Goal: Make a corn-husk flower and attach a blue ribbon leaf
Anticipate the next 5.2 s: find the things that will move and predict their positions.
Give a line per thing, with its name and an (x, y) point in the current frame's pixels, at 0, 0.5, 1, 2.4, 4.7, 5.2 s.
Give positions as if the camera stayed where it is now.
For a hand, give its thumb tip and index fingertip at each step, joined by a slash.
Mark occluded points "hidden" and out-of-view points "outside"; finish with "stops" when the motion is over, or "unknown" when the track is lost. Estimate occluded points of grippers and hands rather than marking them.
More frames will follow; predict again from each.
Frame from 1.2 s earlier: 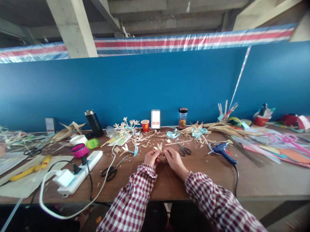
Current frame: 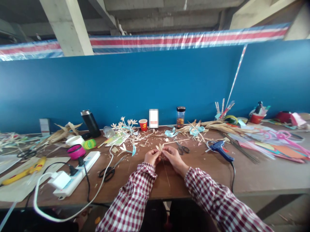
cream corn-husk flower on a thin stem: (160, 148) (158, 136) (160, 137) (153, 134) (159, 136) (161, 137)
left hand: (162, 151)/(160, 152) (160, 137)/(160, 139) (162, 140)/(160, 140) (156, 135)/(155, 137) unknown
right hand: (162, 151)/(162, 150) (160, 137)/(160, 137) (161, 138)/(163, 137) (160, 145)/(160, 146) (160, 141)/(161, 143) (163, 139)/(162, 139)

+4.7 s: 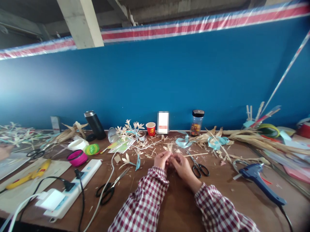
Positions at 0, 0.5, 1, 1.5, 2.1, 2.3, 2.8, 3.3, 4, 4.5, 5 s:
right hand: (171, 157)/(171, 158) (174, 154)/(173, 153) (175, 153)/(174, 154) (174, 154)/(174, 154) (175, 154)/(174, 154) stops

